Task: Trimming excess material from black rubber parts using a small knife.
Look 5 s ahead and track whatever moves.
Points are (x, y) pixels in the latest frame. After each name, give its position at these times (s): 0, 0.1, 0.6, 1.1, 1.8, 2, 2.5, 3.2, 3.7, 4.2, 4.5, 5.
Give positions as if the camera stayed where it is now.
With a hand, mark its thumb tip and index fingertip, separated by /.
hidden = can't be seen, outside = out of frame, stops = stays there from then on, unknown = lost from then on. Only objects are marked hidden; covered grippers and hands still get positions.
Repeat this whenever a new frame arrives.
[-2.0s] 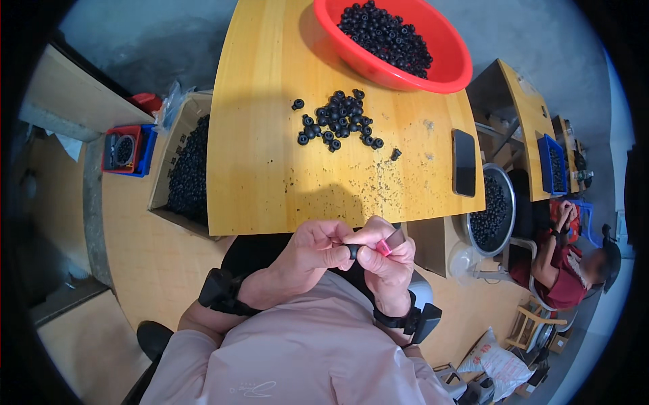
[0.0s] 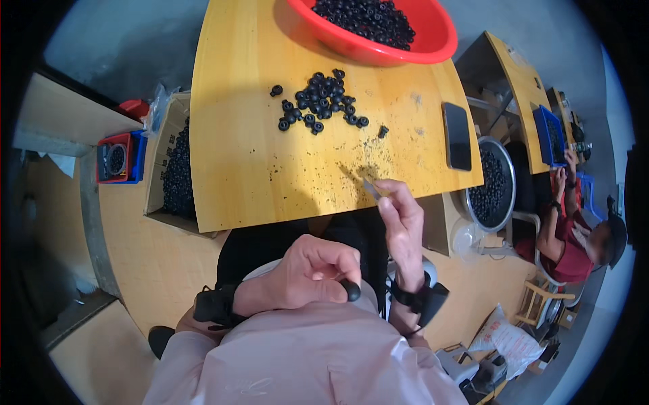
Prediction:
small knife with pink handle: (373, 190) (378, 188) (370, 245) (359, 188) (335, 227) (352, 207) (366, 124) (373, 136) (369, 145) (392, 183) (372, 198) (348, 220)
black rubber part: (350, 291) (341, 258) (342, 245) (313, 228) (306, 224) (287, 214) (235, 201) (272, 207) (276, 215) (285, 221) (285, 222) (292, 222)
black rubber part: (362, 122) (362, 122) (362, 122) (362, 122) (362, 122) (362, 122) (357, 121) hidden hidden hidden (341, 214) (318, 231)
left hand: (346, 302)/(349, 290) (342, 262)/(341, 262) (336, 245)/(341, 246) (301, 230)/(318, 231) (303, 229)/(307, 222) (277, 216)/(288, 211) (223, 202)/(233, 199) (263, 207)/(267, 201) (263, 216)/(272, 212) (273, 217)/(284, 215) (271, 221)/(284, 218) (279, 224)/(292, 213)
right hand: (383, 200)/(379, 188) (386, 199)/(382, 188) (334, 254)/(337, 241) (334, 192)/(334, 199) (305, 232)/(302, 213) (324, 203)/(321, 194) (370, 131)/(369, 117) (367, 143)/(375, 134) (370, 151)/(377, 145) (364, 192)/(373, 184) (354, 218)/(351, 199) (317, 241)/(320, 221)

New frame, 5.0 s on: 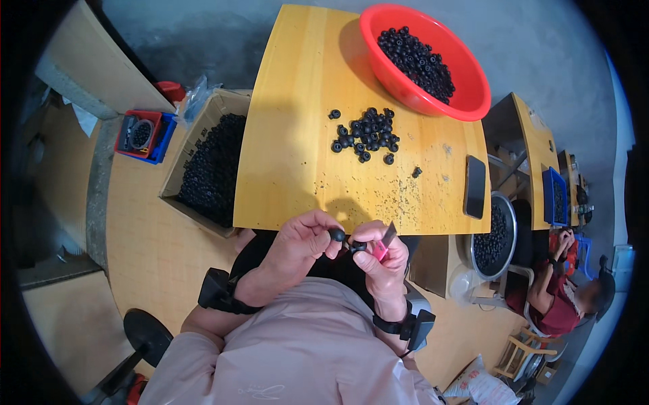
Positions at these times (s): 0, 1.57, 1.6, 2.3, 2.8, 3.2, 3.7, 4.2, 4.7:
small knife with pink handle: (384, 242) (389, 270) (392, 270) (425, 258) (422, 267) (414, 269) (414, 266) (418, 268) (406, 278)
black rubber part: (358, 247) (371, 262) (374, 261) (405, 264) (398, 252) (397, 258) (390, 266) (386, 257) (396, 266)
left hand: (326, 234)/(337, 228) (359, 256)/(360, 252) (360, 256)/(362, 252) (389, 270)/(383, 266) (384, 258)/(380, 255) (382, 269)/(386, 260) (379, 273)/(381, 265) (373, 262)/(371, 264) (380, 274)/(381, 273)
right hand: (353, 256)/(359, 239) (352, 274)/(371, 259) (354, 273)/(372, 259) (401, 253)/(405, 257) (393, 263)/(409, 242) (382, 270)/(396, 243) (381, 269)/(389, 243) (432, 276)/(408, 245) (374, 281)/(383, 263)

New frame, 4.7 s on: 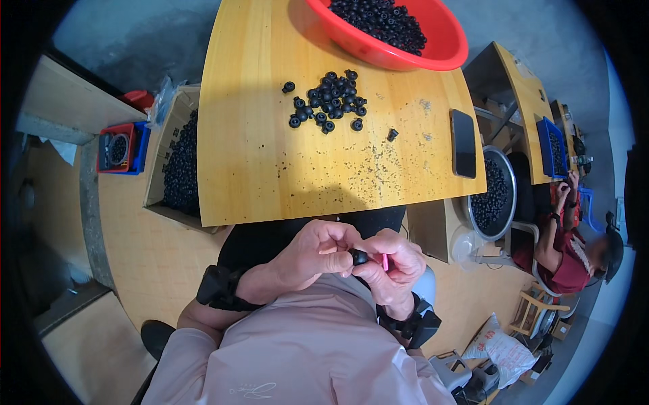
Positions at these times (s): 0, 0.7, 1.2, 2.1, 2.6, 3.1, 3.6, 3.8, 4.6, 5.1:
small knife with pink handle: (385, 261) (397, 256) (373, 271) (371, 274) (372, 229) (394, 255) (369, 210) (381, 148) (353, 226) (383, 241)
black rubber part: (358, 257) (361, 261) (364, 256) (365, 262) (356, 277) (353, 271) (270, 243) (171, 186) hidden hidden
black rubber part: (357, 125) (357, 125) (357, 125) (357, 125) (357, 125) (357, 125) (357, 125) (357, 125) (350, 193) (343, 247)
left hand: (352, 261)/(357, 257) (356, 259)/(362, 261) (354, 246)/(361, 255) (354, 260)/(364, 262) (356, 276)/(358, 275) (345, 272)/(355, 271) (267, 246)/(276, 246) (167, 190)/(174, 182) (333, 220)/(330, 209) (339, 252)/(341, 248)
right hand: (348, 268)/(357, 246) (366, 269)/(364, 249) (373, 274)/(378, 247) (371, 277)/(374, 252) (380, 232)/(380, 221) (372, 281)/(375, 243) (341, 202)/(351, 213) (367, 150)/(371, 152) (331, 222)/(337, 209) (336, 249)/(345, 240)

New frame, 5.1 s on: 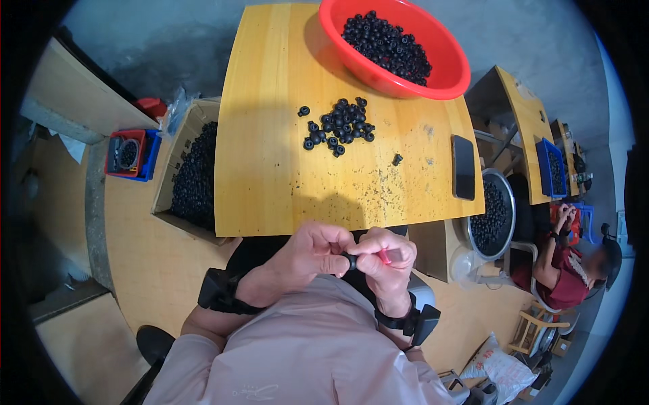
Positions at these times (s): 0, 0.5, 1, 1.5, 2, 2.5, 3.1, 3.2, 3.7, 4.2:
small knife with pink handle: (387, 255) (382, 269) (393, 256) (386, 258) (386, 260) (368, 264) (389, 216) (415, 213) (369, 266) (370, 254)
black rubber part: (350, 261) (357, 265) (352, 256) (351, 246) (356, 255) (355, 251) (362, 290) (355, 273) (345, 262) (341, 251)
left hand: (348, 264)/(349, 261) (345, 264)/(359, 260) (348, 259)/(358, 257) (347, 244)/(352, 245) (350, 252)/(356, 254) (350, 257)/(354, 249) (365, 287)/(360, 282) (360, 273)/(353, 276) (339, 266)/(341, 263) (334, 250)/(336, 245)
right hand: (345, 262)/(353, 254) (345, 274)/(354, 252) (353, 264)/(358, 247) (362, 269)/(371, 232) (355, 267)/(363, 244) (367, 269)/(371, 249) (396, 230)/(396, 218) (418, 224)/(418, 212) (336, 270)/(342, 256) (332, 261)/(341, 239)

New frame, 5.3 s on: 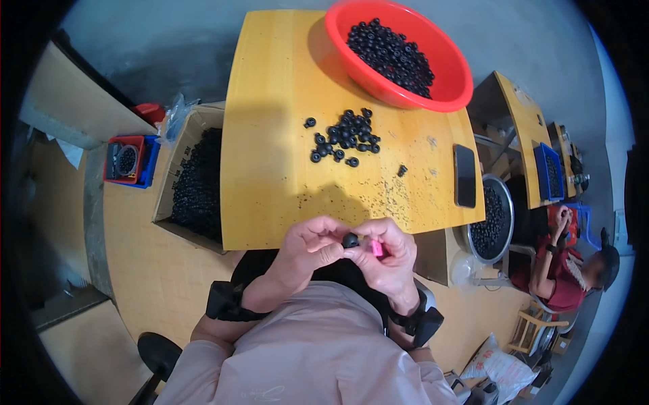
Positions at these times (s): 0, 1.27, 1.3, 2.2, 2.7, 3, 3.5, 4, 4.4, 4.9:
small knife with pink handle: (374, 247) (413, 256) (414, 258) (373, 277) (388, 239) (379, 273) (365, 176) (369, 231) (383, 269) (406, 272)
black rubber part: (350, 241) (369, 269) (368, 268) (365, 267) (360, 278) (354, 272) (200, 202) hidden hidden hidden
black rubber part: (352, 161) (352, 161) (352, 161) (352, 161) (352, 161) (352, 161) (352, 161) (342, 223) (358, 267) (369, 282)
left hand: (343, 248)/(349, 233) (365, 272)/(371, 269) (364, 270)/(369, 268) (363, 274)/(364, 264) (362, 281)/(357, 279) (354, 277)/(354, 271) (192, 210)/(206, 199) (301, 225)/(296, 210) (356, 267)/(359, 260) (372, 283)/(364, 279)
right hand: (346, 249)/(357, 234) (390, 264)/(385, 254) (394, 262)/(388, 248) (374, 281)/(376, 260) (388, 248)/(386, 228) (348, 279)/(352, 269) (361, 178)/(363, 165) (342, 233)/(343, 215) (351, 274)/(356, 257) (369, 278)/(373, 268)

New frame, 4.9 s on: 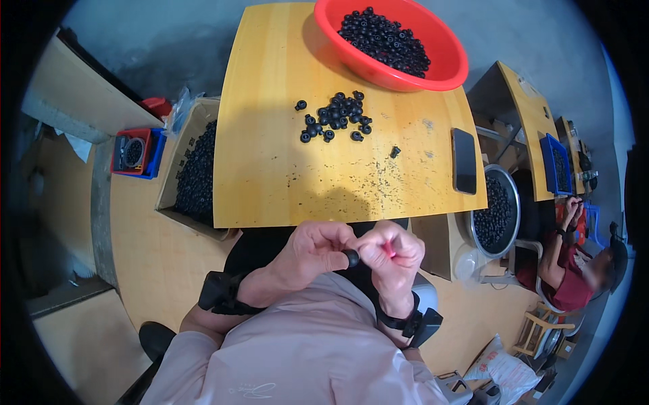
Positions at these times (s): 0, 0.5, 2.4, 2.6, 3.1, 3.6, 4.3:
small knife with pink handle: (391, 250) (363, 258) (388, 236) (379, 257) (373, 261) (373, 162) (376, 203)
black rubber part: (351, 258) (354, 243) (343, 253) (346, 254) (348, 250) (316, 211) (317, 224)
black rubber part: (357, 136) (357, 136) (357, 136) (357, 136) (357, 136) (357, 136) (352, 194)
left hand: (353, 259)/(347, 256) (353, 249)/(354, 236) (346, 258)/(345, 253) (346, 257)/(348, 251) (343, 249)/(351, 247) (314, 213)/(318, 211) (324, 232)/(320, 221)
right hand: (352, 256)/(356, 244) (359, 261)/(364, 237) (381, 240)/(377, 221) (357, 277)/(361, 242) (344, 256)/(348, 244) (363, 163)/(365, 156) (348, 201)/(358, 194)

